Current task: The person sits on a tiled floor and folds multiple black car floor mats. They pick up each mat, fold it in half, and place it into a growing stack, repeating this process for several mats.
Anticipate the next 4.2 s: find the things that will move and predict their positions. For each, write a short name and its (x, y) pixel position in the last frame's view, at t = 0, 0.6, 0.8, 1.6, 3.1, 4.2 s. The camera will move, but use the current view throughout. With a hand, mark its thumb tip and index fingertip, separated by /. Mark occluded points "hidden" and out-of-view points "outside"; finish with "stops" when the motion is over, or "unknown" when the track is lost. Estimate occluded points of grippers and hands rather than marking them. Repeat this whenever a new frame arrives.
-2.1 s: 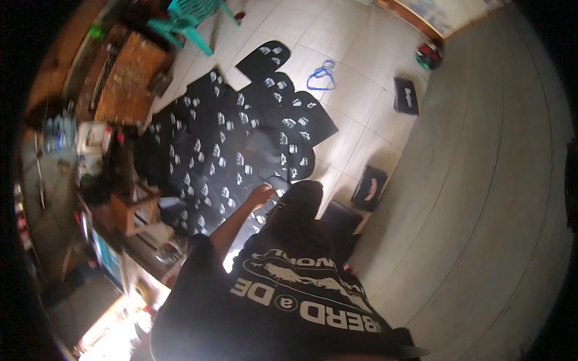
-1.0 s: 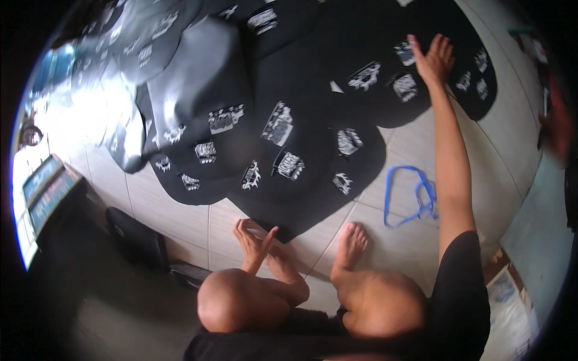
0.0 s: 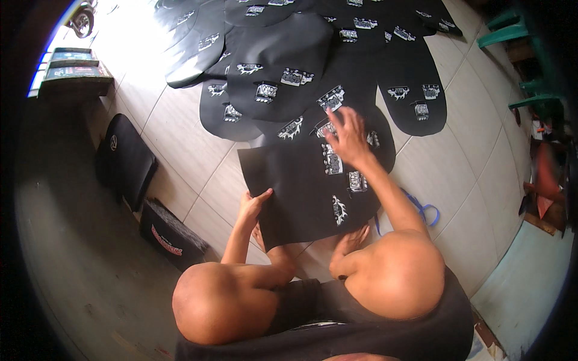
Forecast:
stack of black printed mats: (305, 194) (267, 202) (264, 200) (264, 197) (256, 203) (253, 208)
black printed mat: (309, 188) (268, 197) (264, 196) hidden hidden hidden
black printed mat: (343, 104) (336, 105) (365, 103) (272, 191) hidden hidden
black printed mat: hidden hidden hidden (336, 119) (259, 199) (257, 206)
left hand: (272, 190)/(269, 185) (235, 219)/(229, 220) (224, 218)/(223, 219) (219, 204)/(223, 199) (199, 211)/(204, 205) (229, 234)/(224, 223)
right hand: (324, 136)/(326, 115) (322, 127)/(327, 100) (342, 131)/(356, 101) (266, 236)/(258, 219) (297, 235)/(286, 220) (386, 125)/(390, 109)

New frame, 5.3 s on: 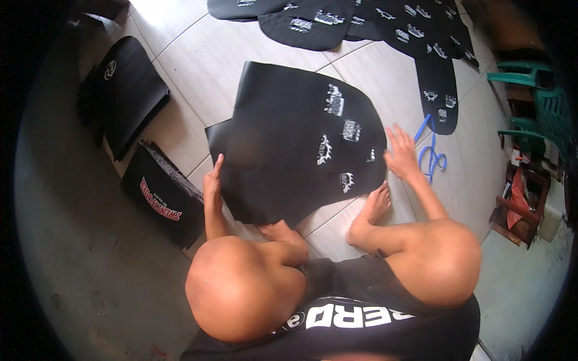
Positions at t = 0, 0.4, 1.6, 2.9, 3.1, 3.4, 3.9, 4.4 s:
stack of black printed mats: (294, 149) (299, 152) (301, 158) (290, 159) (296, 155) (291, 158) (309, 137) (263, 108)
black printed mat: (307, 122) (305, 130) (308, 151) (286, 157) (290, 154) (282, 160) hidden hidden
black printed mat: (438, 95) (438, 95) (438, 95) (438, 95) (444, 94) (410, 96) (322, 135) (268, 108)
left hand: (231, 155)/(229, 164) (234, 164)/(232, 164) (236, 166)/(233, 158) (241, 189)/(218, 185) (249, 184)/(233, 176) (239, 182)/(235, 176) (246, 124)/(246, 125) (226, 72)/(201, 58)
right hand: (378, 154)/(379, 133) (369, 157)/(391, 148) (378, 153)/(378, 139) (366, 137)/(372, 130) (416, 99)/(433, 92) (377, 100)/(391, 84) (329, 189)/(313, 174) (305, 110)/(319, 85)

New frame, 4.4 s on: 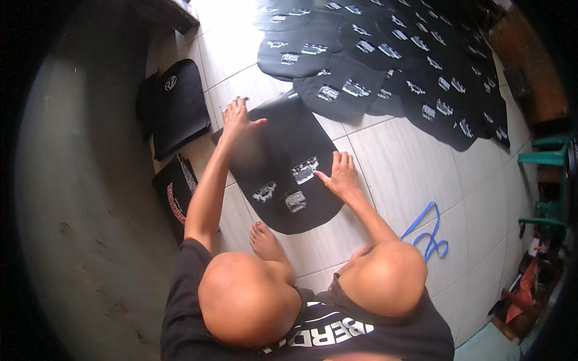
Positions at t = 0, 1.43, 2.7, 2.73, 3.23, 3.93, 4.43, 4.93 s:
stack of black printed mats: (280, 162) (283, 167) (275, 153) (274, 156) (282, 130) (271, 143) (281, 129) (282, 127)
black printed mat: (341, 88) (282, 155) (276, 144) (274, 148) hidden hidden hidden hidden
black printed mat: (298, 52) (298, 52) (315, 44) (313, 52) (285, 115) (267, 148) hidden hidden
black printed mat: hidden hidden hidden hidden (367, 82) (321, 87) (283, 117) (284, 129)
left hand: (258, 122)/(241, 103) (251, 181)/(237, 185) (241, 167)/(243, 168) (240, 170)/(242, 170) (232, 136)/(246, 136) (242, 136)/(248, 138) (212, 148)/(236, 138) (244, 134)/(239, 149)
right hand: (317, 172)/(335, 152) (284, 142)/(276, 128) (309, 75)/(315, 52) (308, 79)/(312, 58) (302, 170)/(297, 167) (297, 138)/(292, 125) (291, 154)/(292, 136) (315, 128)/(325, 104)

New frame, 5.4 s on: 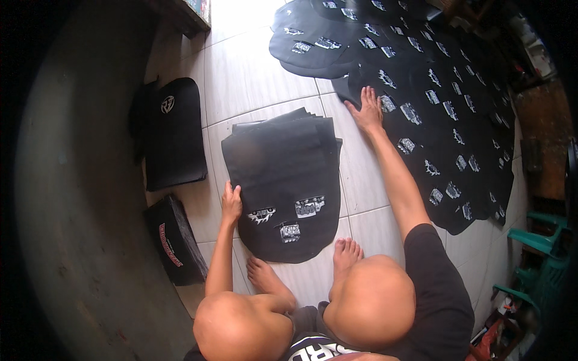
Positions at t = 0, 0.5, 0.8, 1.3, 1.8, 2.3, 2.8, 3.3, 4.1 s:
stack of black printed mats: (284, 185) (279, 188) (300, 184) (297, 183) (278, 187) (293, 191) (301, 179) (295, 184) (294, 179)
black printed mat: (393, 97) (330, 165) (306, 191) (300, 191) hidden hidden hidden hidden hidden
black printed mat: hidden (413, 131) (413, 131) (423, 129) (348, 164) (295, 209) (303, 188) hidden hidden
black printed mat: hidden hidden hidden hidden (446, 195) (446, 195) (456, 183) (367, 173) (298, 188)
black printed mat: hidden hidden hidden hidden hidden hidden hidden (459, 194) (447, 185)
left hand: (238, 184)/(232, 179) (247, 179)/(241, 175) (249, 177)/(244, 177) (252, 175)/(248, 175) (249, 174)/(240, 171) (259, 185)/(246, 172) (260, 177)/(246, 164) (255, 175)/(241, 164) (254, 176)/(246, 167)
right hand: (351, 102)/(365, 86) (285, 230)/(289, 206) (339, 193)/(360, 171) (398, 155)/(416, 139) (299, 223)/(312, 197) (322, 216)/(342, 197) (423, 193)/(445, 175) (330, 188)/(330, 179) (425, 175)/(423, 179)

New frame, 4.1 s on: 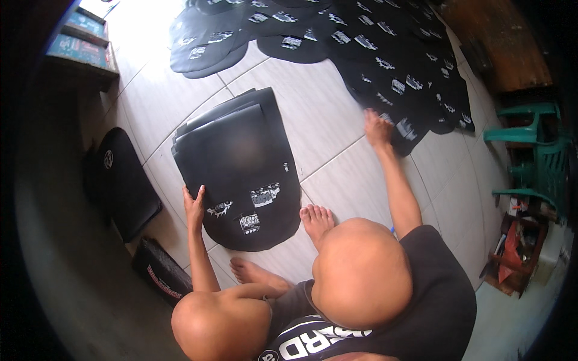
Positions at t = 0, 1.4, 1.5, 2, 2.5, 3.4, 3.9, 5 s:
stack of black printed mats: (239, 171) (251, 171) (247, 173) (244, 174) (251, 167) (238, 169) (241, 158) (235, 182)
black printed mat: (390, 113) (250, 179) (245, 180) hidden hidden hidden hidden hidden
black printed mat: (294, 40) (300, 32) (289, 40) (230, 170) (236, 165) hidden hidden hidden
black printed mat: hidden (214, 42) (214, 42) (214, 42) (220, 32) (243, 177) (244, 169) hidden
black printed mat: hidden hidden hidden hidden hidden (260, 13) (259, 10) (220, 103)
left hand: (202, 185)/(193, 180) (204, 180)/(207, 181) (202, 184)/(203, 185) (206, 189)/(200, 182) (213, 186)/(210, 180) (205, 185)/(199, 176) (200, 175)/(195, 171) (179, 181)/(188, 175)
right hand: (366, 113)/(367, 118) (298, 63)/(306, 44) (289, 66)/(292, 54) (248, 214)/(246, 205) (247, 45)/(234, 39) (284, 171)/(287, 147) (254, 43)/(269, 23) (272, 147)/(252, 144)

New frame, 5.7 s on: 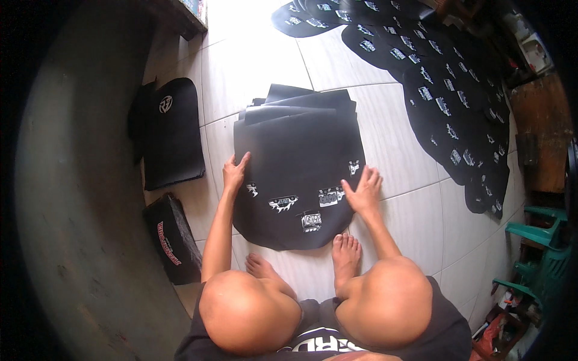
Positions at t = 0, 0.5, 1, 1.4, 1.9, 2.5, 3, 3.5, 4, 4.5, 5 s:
stack of black printed mats: (298, 171) (288, 172) (289, 166) (286, 162) (292, 170) (287, 169) (288, 172) (289, 199) (295, 178) (296, 181) (284, 173)
black printed mat: (305, 179) (286, 183) (277, 158) hidden hidden hidden hidden hidden hidden hidden hidden
black printed mat: (375, 43) (375, 43) (343, 31) (316, 21) (309, 53) (285, 176) hidden hidden hidden hidden hidden
left hand: (248, 153)/(245, 157) (243, 158)/(241, 158) (247, 165)/(243, 164) (250, 165)/(244, 164) (253, 158)/(248, 158) (243, 158)/(241, 160) (253, 180)/(245, 151) (260, 202)/(258, 186) (243, 194)/(232, 173) (228, 210)/(232, 190) (222, 207)/(221, 187)
right hand: (345, 182)/(369, 165) (343, 160)/(354, 147) (315, 45)/(340, 35) (292, 33)/(296, 26) (321, 86)/(312, 77) (309, 213)/(307, 194) (282, 157)/(265, 129) (329, 125)/(330, 125) (362, 155)/(354, 139) (380, 171)/(361, 143) (375, 180)/(355, 142)

